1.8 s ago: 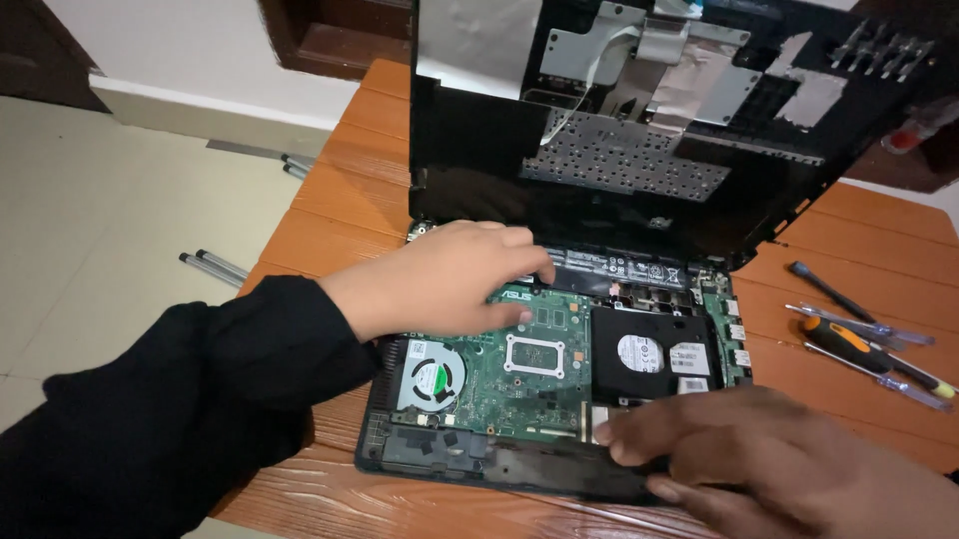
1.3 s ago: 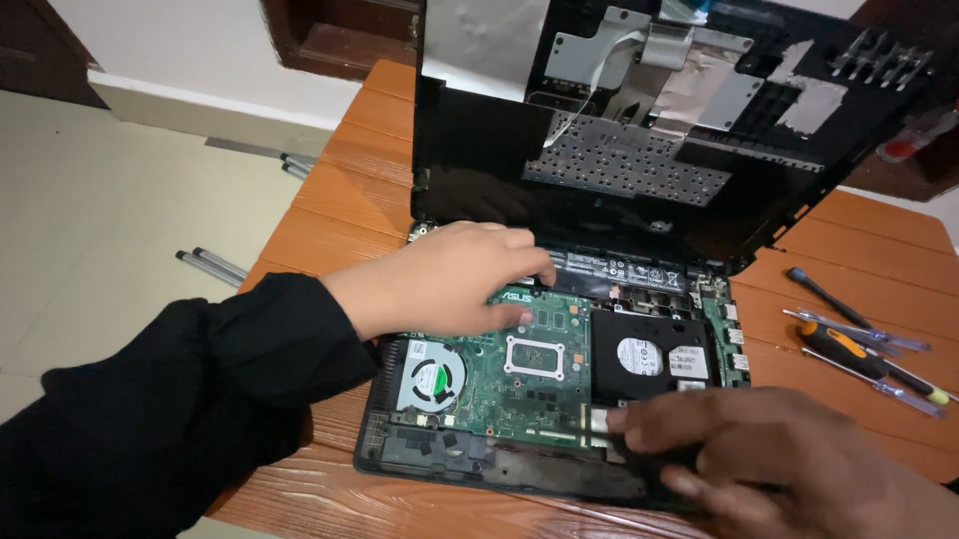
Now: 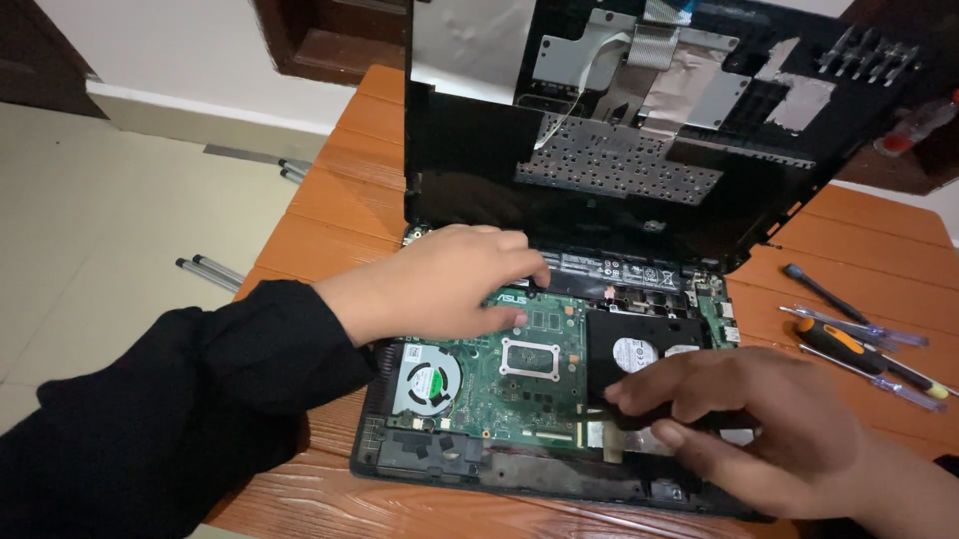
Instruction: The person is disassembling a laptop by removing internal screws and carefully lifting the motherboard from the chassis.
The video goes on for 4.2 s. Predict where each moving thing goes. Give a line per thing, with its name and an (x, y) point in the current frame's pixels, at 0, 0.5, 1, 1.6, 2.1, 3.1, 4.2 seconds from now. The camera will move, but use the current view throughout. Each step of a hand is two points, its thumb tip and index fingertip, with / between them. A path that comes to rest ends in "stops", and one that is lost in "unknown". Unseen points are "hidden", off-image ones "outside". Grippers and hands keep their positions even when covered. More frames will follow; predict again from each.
black precision screwdriver: (674, 418) (693, 363) (698, 367) (707, 372) (706, 355) (667, 384) (659, 416)
right hand: (665, 429)/(676, 416) (667, 373)/(671, 347) (673, 381)/(672, 347) (669, 391)/(697, 342) (660, 377)/(727, 315) (647, 403)/(692, 348) (634, 433)/(668, 383)

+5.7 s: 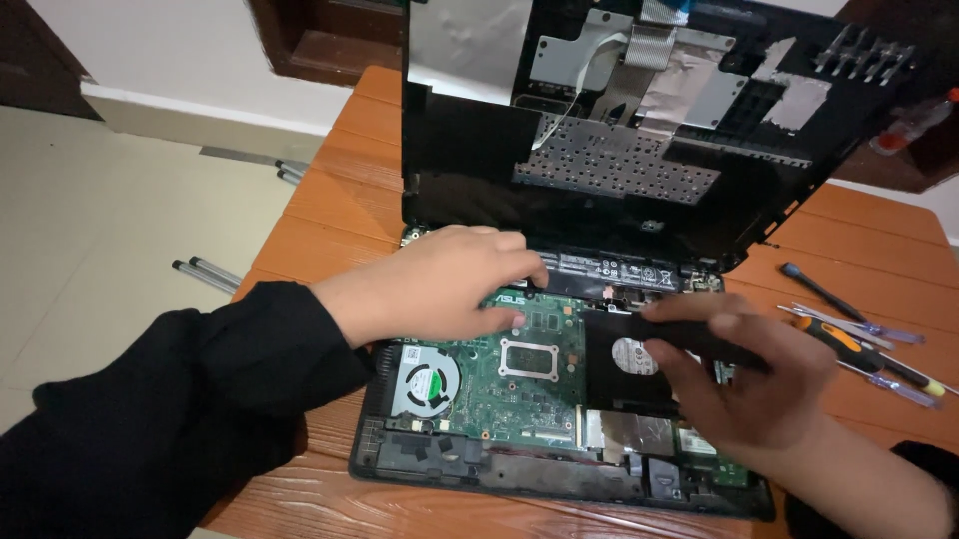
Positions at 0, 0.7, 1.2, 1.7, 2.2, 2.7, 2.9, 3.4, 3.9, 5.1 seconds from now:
black precision screwdriver: (689, 337) (665, 336) (716, 349) (716, 363) (713, 389) (651, 422) (502, 406) (545, 384) (536, 402) hidden
orange and black screwdriver: (842, 344) (842, 344) (842, 344) (842, 344) (842, 344) (842, 344) (842, 344) (816, 325) (926, 308) (805, 335)
left hand: (520, 324)/(539, 288) (531, 349)/(542, 320) (533, 355)/(536, 325) (540, 354)/(539, 328) (577, 353)/(582, 337) (680, 461)/(677, 417) (551, 438)/(558, 381) (556, 383)/(566, 372) (569, 421)/(577, 380) (523, 426)/(545, 396)
right hand: (656, 352)/(720, 318) (641, 353)/(682, 315) (699, 365)/(758, 323) (686, 377)/(742, 350) (672, 396)/(746, 355) (711, 383)/(710, 340) (804, 352)/(808, 310) (834, 351)/(816, 314) (910, 342)/outside (896, 374)/(868, 324)

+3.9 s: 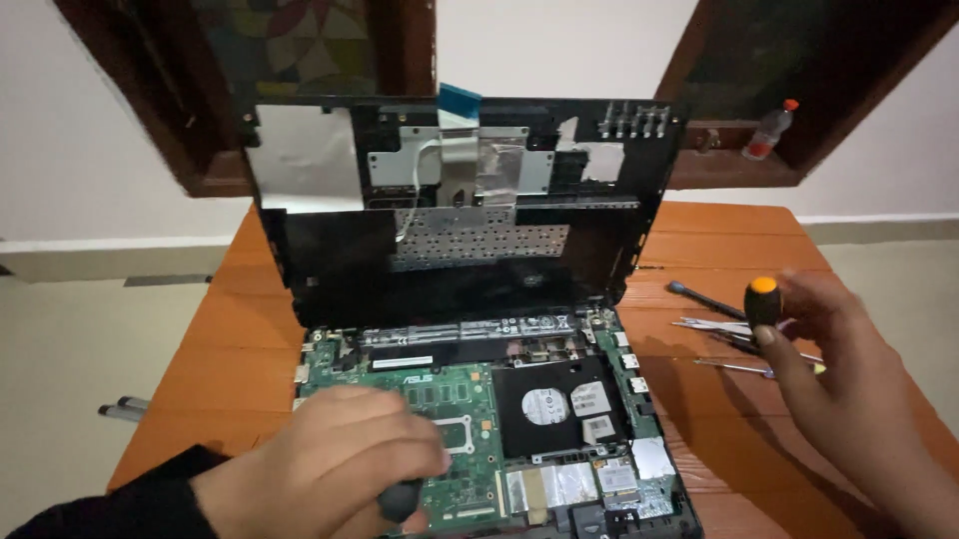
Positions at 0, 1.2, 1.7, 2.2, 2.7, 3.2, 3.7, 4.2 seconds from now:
black precision screwdriver: (402, 496) hidden hidden (393, 463) (374, 474) (389, 463) (392, 458) (383, 446)
orange and black screwdriver: (764, 307) (701, 345) stops
clear purple tester screwdriver: (725, 326) (725, 326) (725, 326) (725, 326) (725, 326) (725, 326) (725, 326) (751, 321)
left hand: (433, 507)/(444, 460) (429, 513)/(446, 476) (409, 527)/(439, 445) (408, 493)/(432, 429) (412, 484)/(429, 426) (422, 478)/(437, 427) (418, 476)/(436, 429) (415, 466)/(432, 414)
right hand: (767, 338)/(789, 277) (785, 363)/(752, 323) (773, 362)/(753, 330) (770, 349)/(758, 352) (804, 335)/(790, 332) (799, 345)/(787, 347) (761, 367)/(753, 359) (781, 334)/(764, 331)

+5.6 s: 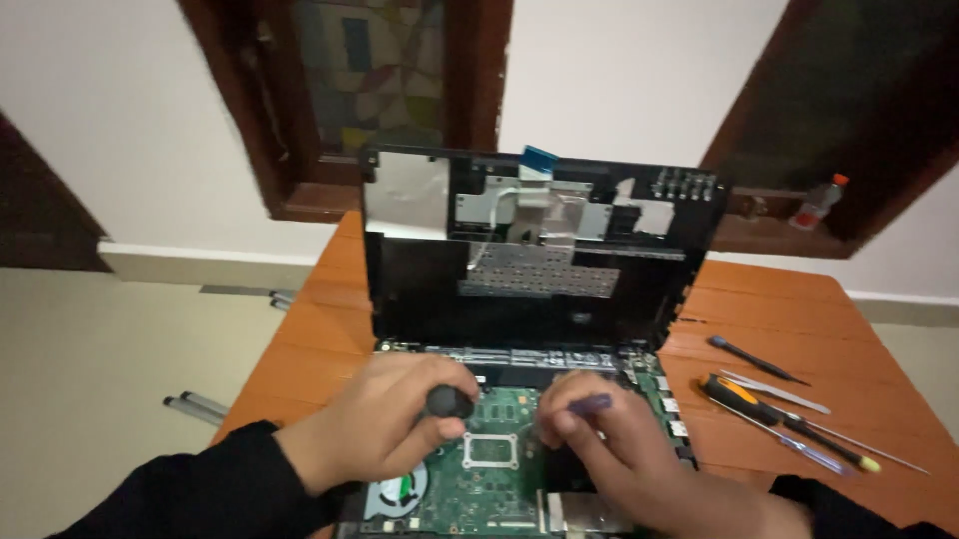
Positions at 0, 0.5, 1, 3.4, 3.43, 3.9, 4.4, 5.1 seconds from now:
black precision screwdriver: (450, 403) (449, 425) (434, 437) (445, 427) (445, 420) (454, 405) (468, 447) (510, 495)
clear purple tester screwdriver: (584, 406) (576, 424) (581, 447) (556, 457) (558, 456) (593, 439) (659, 405) (802, 429)
left hand: (454, 426)/(471, 394) (449, 451)/(470, 418) (441, 461)/(459, 422) (452, 436)/(471, 414) (454, 431)/(472, 412) (461, 423)/(476, 386) (479, 465)/(495, 431) (491, 499)/(530, 491)
right hand: (569, 414)/(551, 427) (570, 426)/(553, 435) (568, 453)/(548, 446) (581, 483)/(557, 469) (581, 483)/(557, 469) (592, 506)/(562, 465) (646, 425)/(632, 427) (802, 444)/(785, 436)

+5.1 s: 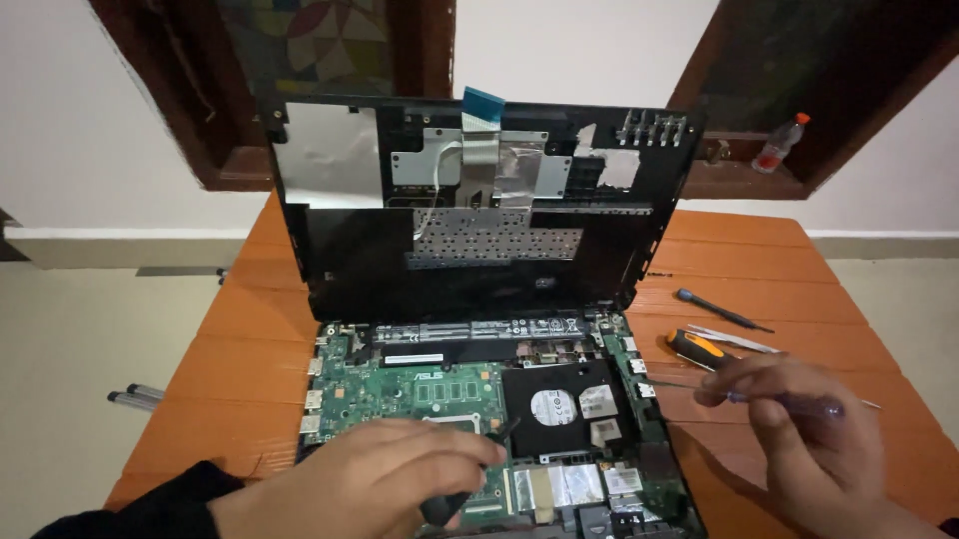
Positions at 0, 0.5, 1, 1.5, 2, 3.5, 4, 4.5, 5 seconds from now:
black precision screwdriver: (457, 487) (450, 468) (455, 474) (418, 452) (379, 395) (372, 385) (372, 396) (356, 395) (355, 399)
clear purple tester screwdriver: (764, 400) (708, 412) (698, 395) (661, 372) (519, 407) (507, 424) (735, 257) (713, 307) (711, 310)
left hand: (438, 492)/(479, 481) (463, 512)/(468, 462) (470, 510)/(474, 468) (423, 473)/(443, 429) (375, 415)/(404, 388) (370, 405)/(398, 372) (371, 410)/(395, 378) (363, 399)/(373, 377) (359, 402)/(373, 374)
right hand: (761, 405)/(745, 396) (699, 418)/(665, 414) (701, 407)/(687, 397) (661, 378)/(671, 355) (518, 414)/(506, 400) (510, 433)/(507, 402) (719, 276)/(685, 219) (717, 311)/(706, 303) (687, 353)/(678, 327)

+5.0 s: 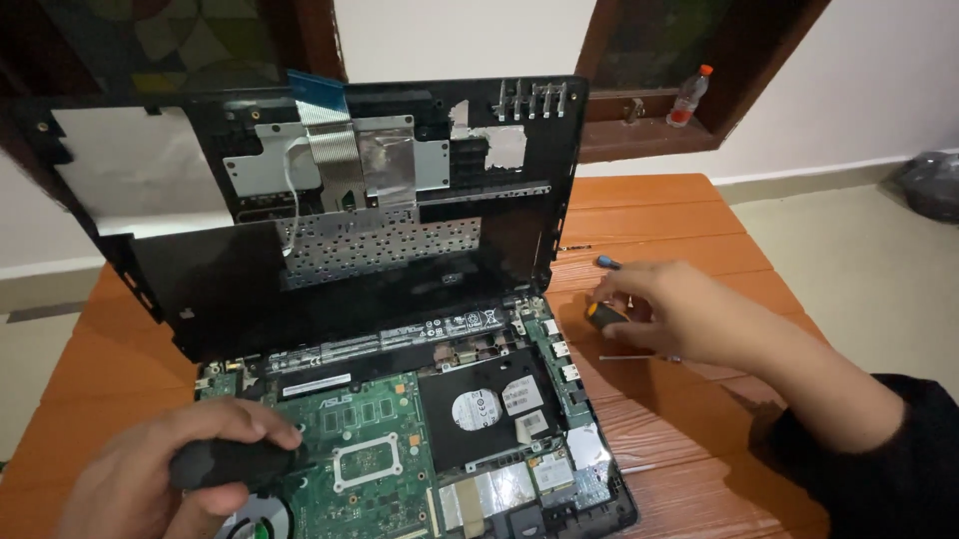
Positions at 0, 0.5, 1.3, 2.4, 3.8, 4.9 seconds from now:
black precision screwdriver: (240, 464) (237, 468) (230, 472) (219, 461) (223, 471) (367, 400)
clear purple tester screwdriver: (656, 358) (656, 358) (614, 415) (437, 460) (410, 457) (377, 464)
left hand: (241, 469)/(262, 427) (242, 476)/(260, 430) (217, 502)/(275, 440) (216, 489)/(257, 439) (217, 499)/(266, 425) unknown
right hand: (610, 336)/(599, 310) (649, 322)/(647, 324) (639, 417)/(639, 421) (437, 466)/(440, 455) (419, 477)/(363, 427) (368, 475)/(332, 464)

